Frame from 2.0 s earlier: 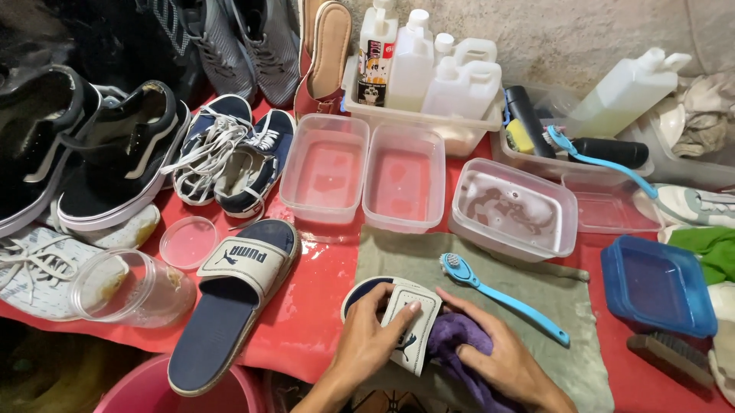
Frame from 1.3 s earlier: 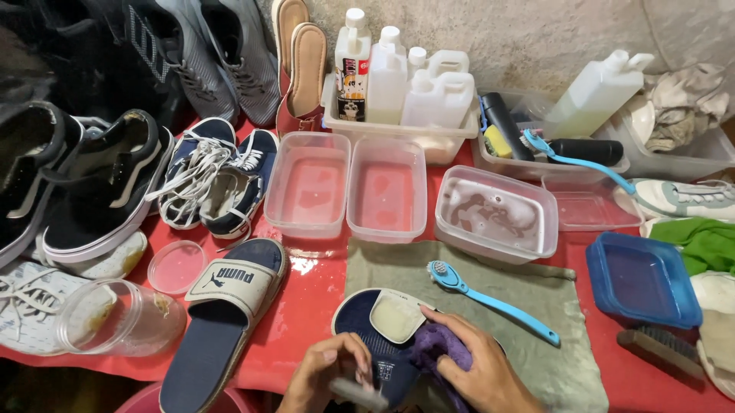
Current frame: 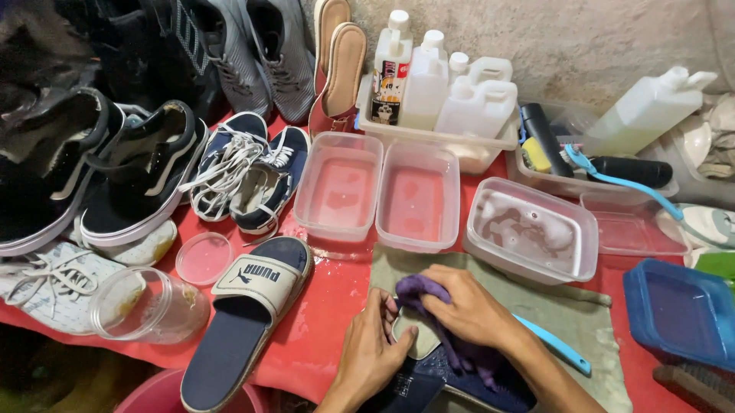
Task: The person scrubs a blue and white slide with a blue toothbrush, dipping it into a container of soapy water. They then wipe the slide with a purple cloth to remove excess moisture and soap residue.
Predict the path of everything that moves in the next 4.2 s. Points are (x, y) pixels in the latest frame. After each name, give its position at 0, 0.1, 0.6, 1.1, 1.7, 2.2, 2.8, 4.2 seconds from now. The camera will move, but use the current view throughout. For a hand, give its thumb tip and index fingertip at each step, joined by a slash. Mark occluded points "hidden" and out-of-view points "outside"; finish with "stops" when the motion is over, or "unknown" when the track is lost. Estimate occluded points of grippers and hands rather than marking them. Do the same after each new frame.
navy and white Puma slide: (439, 365) (436, 367) (443, 369) (439, 361) (446, 359) (446, 359) (447, 352) (442, 350)
purple cloth: (448, 325) (448, 325) (477, 347) (462, 347) outside (461, 401) (444, 375) (414, 369)
left hand: (414, 331)/(394, 314) (414, 333)/(394, 316) (413, 332)/(394, 319) (413, 331)/(394, 322) (415, 331)/(419, 304) (409, 316)/(426, 319) (417, 328)/(419, 336) (392, 292)/(424, 298)
right hand: (430, 301)/(428, 304) (429, 300)/(428, 302) (469, 336)/(452, 335) (462, 358)/(444, 335) outside outside (441, 358)/(426, 354) (401, 374)/(402, 347)

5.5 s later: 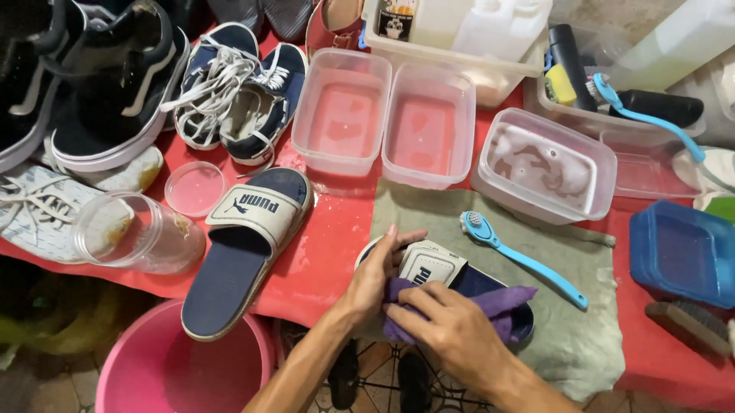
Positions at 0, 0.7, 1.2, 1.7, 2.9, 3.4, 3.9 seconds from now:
navy and white Puma slide: (446, 287) (445, 293) (453, 283) (451, 285) (437, 286) (444, 287) (479, 300)
purple cloth: (454, 307) (461, 353) (464, 338) (461, 357) outside outside outside
left hand: (392, 227)/(430, 232) (427, 269)/(433, 233) (423, 262)/(427, 240) (415, 263)/(419, 240) (411, 263)/(408, 242) (409, 260)/(390, 230) (425, 270)/(433, 201)
right hand: (397, 324)/(389, 307) (463, 350)/(433, 327) (422, 335)/(406, 318) (440, 372)/(431, 341) outside outside outside

